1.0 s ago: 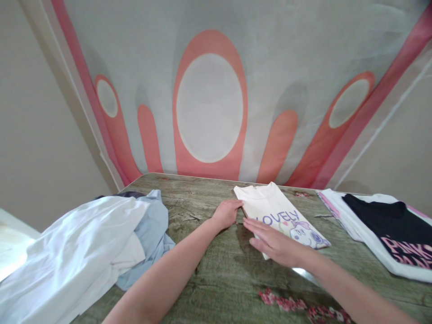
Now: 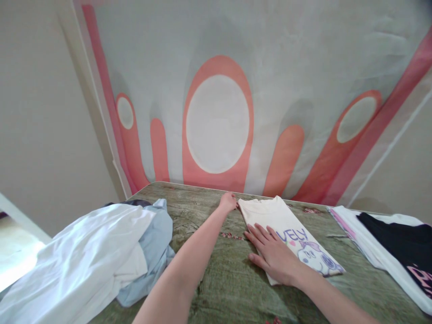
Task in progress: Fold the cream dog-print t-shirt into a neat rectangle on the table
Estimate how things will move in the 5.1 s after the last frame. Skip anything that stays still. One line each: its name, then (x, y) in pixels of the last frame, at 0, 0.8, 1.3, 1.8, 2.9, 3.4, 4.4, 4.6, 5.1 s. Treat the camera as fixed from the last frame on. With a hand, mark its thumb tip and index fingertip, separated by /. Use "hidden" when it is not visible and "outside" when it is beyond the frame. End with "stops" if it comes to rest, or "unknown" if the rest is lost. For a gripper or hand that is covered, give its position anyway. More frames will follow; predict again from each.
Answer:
cream dog-print t-shirt: (283, 235) (283, 235) (283, 235) (283, 235) (283, 235) (272, 237) (268, 239) (269, 240) (263, 238)

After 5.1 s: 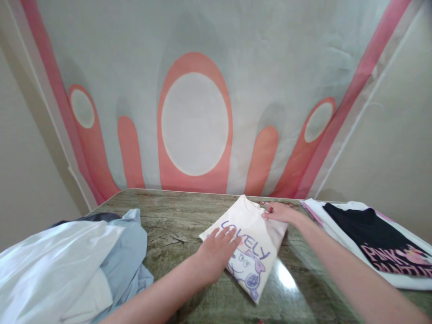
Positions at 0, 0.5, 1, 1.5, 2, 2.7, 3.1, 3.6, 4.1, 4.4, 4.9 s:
cream dog-print t-shirt: (246, 241) (251, 252) (248, 249) (239, 237) (242, 235) (248, 232) stops
left hand: (223, 261)/(242, 238) (224, 288)/(236, 242) (209, 254)/(230, 224) (218, 217)/(219, 207) (244, 247)/(245, 228) (241, 244)/(242, 229) (248, 261)/(247, 234) (241, 236)/(239, 220) (227, 227)/(219, 212) (225, 229)/(223, 215) (233, 239)/(236, 225)
right hand: (264, 215)/(269, 215) (280, 254)/(298, 272) (256, 219)/(254, 215) (255, 217)/(260, 226) (253, 220)/(260, 227) (260, 221)/(267, 226) (259, 216)/(260, 208) (243, 229)/(243, 214) (247, 226)/(248, 212) (257, 219)/(261, 210) (250, 224)/(254, 211)

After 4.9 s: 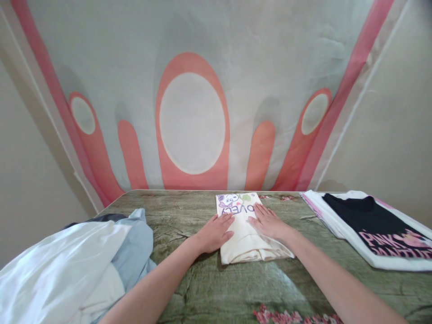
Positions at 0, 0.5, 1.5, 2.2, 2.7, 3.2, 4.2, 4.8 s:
left hand: (233, 232)/(237, 220) (230, 227)/(229, 216) (262, 264)/(254, 264) (235, 233)/(236, 218) (237, 233)/(232, 217) (217, 217)/(215, 206) (218, 224)/(216, 221) (224, 226)/(224, 217)
right hand: (250, 218)/(254, 206) (262, 223)/(264, 219) (273, 227)/(275, 229) (244, 228)/(245, 211) (258, 214)/(260, 200) unknown

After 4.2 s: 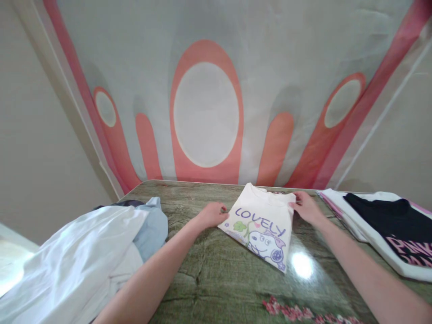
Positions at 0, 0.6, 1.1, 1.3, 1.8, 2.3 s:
left hand: (228, 215)/(227, 212) (234, 218)/(235, 209) (268, 259)/(269, 232) (266, 260)/(266, 232) (239, 250)/(240, 229) (238, 243)/(245, 238)
right hand: (290, 203)/(291, 196) (276, 189)/(278, 182) (270, 238)/(263, 218) (271, 247)/(265, 221) unknown

